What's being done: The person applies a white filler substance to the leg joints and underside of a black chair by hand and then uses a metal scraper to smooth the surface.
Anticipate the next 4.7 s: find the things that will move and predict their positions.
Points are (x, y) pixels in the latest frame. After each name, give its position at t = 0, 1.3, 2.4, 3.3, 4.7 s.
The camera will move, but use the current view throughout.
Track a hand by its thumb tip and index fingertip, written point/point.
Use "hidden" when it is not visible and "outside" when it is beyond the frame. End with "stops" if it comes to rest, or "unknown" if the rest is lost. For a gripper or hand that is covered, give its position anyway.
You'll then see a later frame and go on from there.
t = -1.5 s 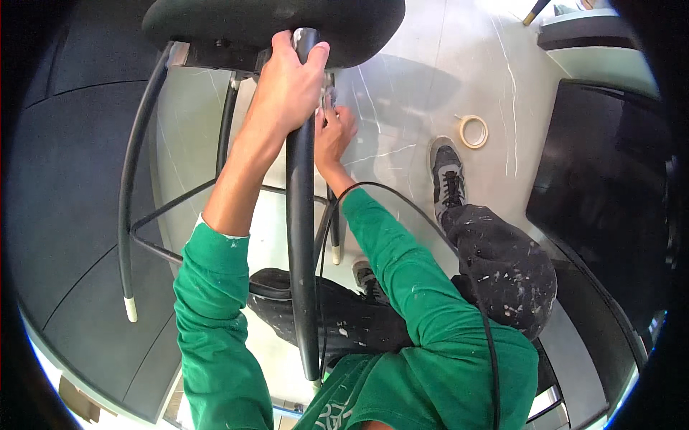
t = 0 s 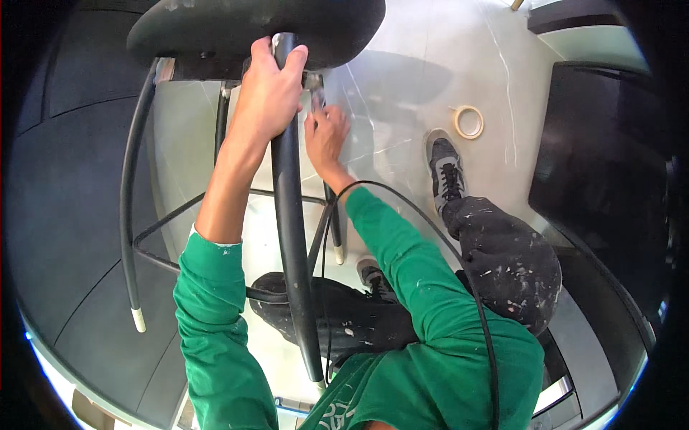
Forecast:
flat metal scraper: (318, 101) (318, 93) (342, 114) (314, 94) (306, 100)
right hand: (310, 114)/(314, 104) (313, 101)/(315, 91) (336, 105)/(335, 91) (311, 98)/(312, 89) (299, 107)/(305, 93)

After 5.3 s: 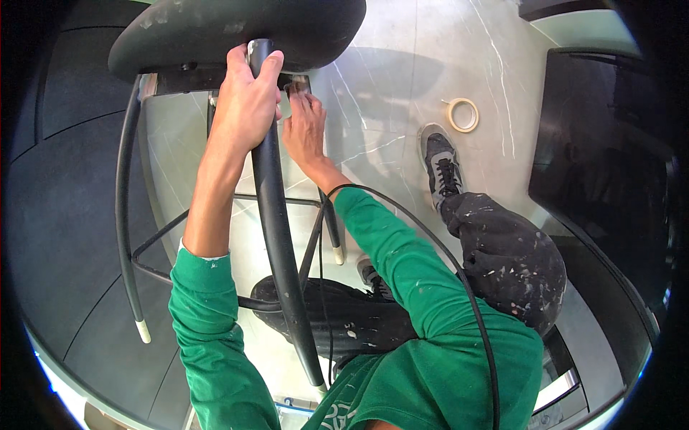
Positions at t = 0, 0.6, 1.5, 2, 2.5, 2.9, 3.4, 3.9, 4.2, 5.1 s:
flat metal scraper: (295, 91) (300, 83) (300, 87) (297, 88) (339, 118) (310, 101) (297, 99) (301, 90) (300, 91) (341, 133)
right hand: (290, 119)/(293, 89) (296, 104)/(299, 79) (301, 109)/(301, 84) (302, 104)/(299, 81) (337, 112)/(336, 100) (304, 105)/(309, 90) (291, 107)/(297, 86) (295, 105)/(296, 87) (298, 101)/(299, 87) (343, 122)/(340, 129)

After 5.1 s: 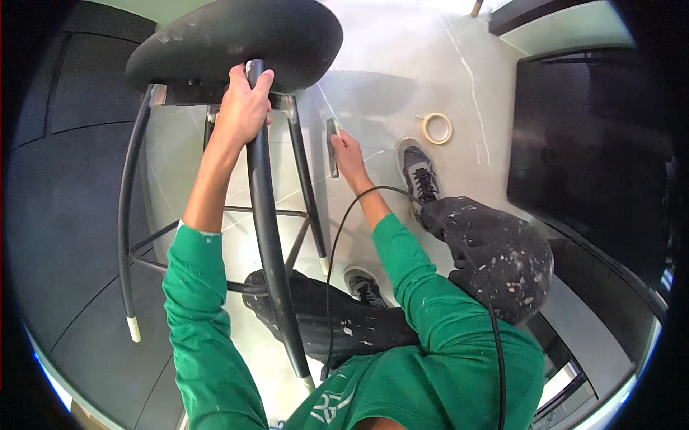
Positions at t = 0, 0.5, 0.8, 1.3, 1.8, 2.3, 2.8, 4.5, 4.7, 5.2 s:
black bar stool: (220, 86) (225, 99) (227, 100) (254, 126) (235, 156) (248, 147) (250, 148) (253, 143) (253, 150) (249, 141)
flat metal scraper: (333, 146) (360, 116) (358, 113) (328, 147) (320, 151) (327, 147) (320, 146) (326, 137) (329, 144) (322, 131)
left hand: (278, 67)/(257, 70) (293, 216)/(248, 165) (294, 217)/(255, 166) (299, 281)/(278, 234) (133, 171)/(137, 193) (159, 170)/(145, 186) stops
right hand: (334, 135)/(331, 142) (351, 104)/(349, 112) (339, 110)/(346, 111) (331, 166)/(320, 150) (330, 156)/(315, 142) (331, 158)/(319, 142) (329, 152)/(321, 139) (330, 149)/(324, 135) (329, 144)/(321, 131) (324, 142)/(326, 133)

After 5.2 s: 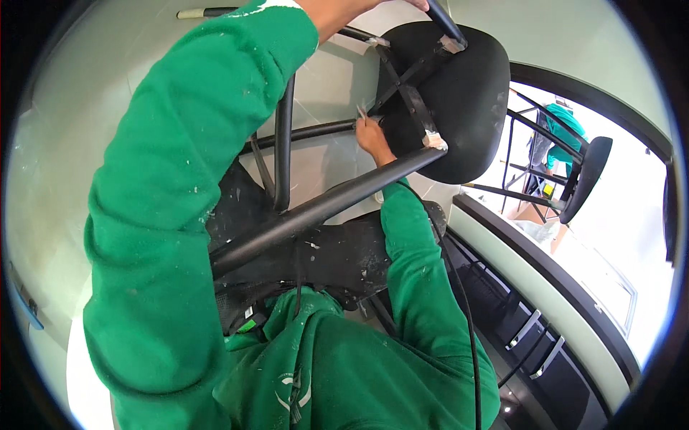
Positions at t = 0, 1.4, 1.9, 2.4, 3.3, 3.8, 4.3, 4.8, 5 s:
black bar stool: (410, 91) (444, 92) (444, 92) (444, 92) (419, 73) (419, 94) (419, 122) (421, 147) (415, 147)
flat metal scraper: (362, 115) (465, 240) (425, 241) (350, 219) (358, 131) (360, 105) (355, 99) (338, 94) (332, 91)
left hand: (415, 5)/outside (493, 36)/(502, 13) (400, 253)/(440, 224) (357, 211)/(350, 209) (358, 94)/(352, 89) (363, 102)/(358, 91) (350, 102)/(344, 93) (343, 101)/(340, 94) (336, 97)/(332, 84)
right hand: (357, 121)/(356, 116) (477, 247)/(460, 222) (429, 242)/(406, 215) (392, 193)/(389, 168) (427, 77)/(421, 83) (428, 76)/(425, 83) (427, 73)/(428, 83) (428, 77)/(424, 81) (425, 76)/(420, 79)

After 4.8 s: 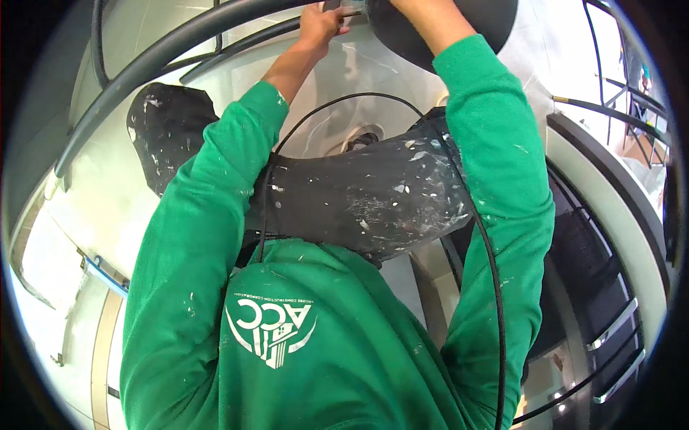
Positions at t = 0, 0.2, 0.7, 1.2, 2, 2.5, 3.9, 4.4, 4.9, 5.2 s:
black bar stool: (404, 16) (390, 18) (390, 2) outside (373, 7) outside (372, 6) outside outside outside
left hand: (342, 13)/(339, 7) (328, 12)/(320, 1) (348, 23)/(341, 14) (338, 17)/(344, 24) (335, 12)/(343, 16) (336, 18)/(347, 27) (325, 19)/(335, 32) (339, 24)/(347, 32) stops

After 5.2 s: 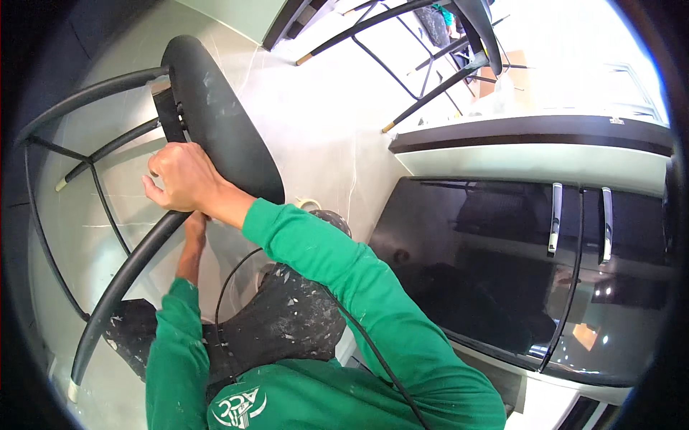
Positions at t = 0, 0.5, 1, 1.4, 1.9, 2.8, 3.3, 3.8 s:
black bar stool: (187, 127) (189, 126) (187, 127) (190, 158) (190, 156) (182, 168) (185, 164) (182, 184)
left hand: (201, 200)/(210, 205) (202, 197)/(210, 205) (210, 198)/(217, 201) (213, 197)/(201, 181) (202, 204)/(206, 202) (210, 193)/(209, 181) (217, 187)/(213, 183) (215, 183)/(212, 180)
right hand: (151, 179)/(169, 176) (153, 180)/(170, 176) (152, 174)/(166, 169) (153, 171)/(169, 166) (153, 164)/(169, 161) (168, 140)/(178, 136) (167, 143)/(175, 139) (155, 153)/(171, 157)

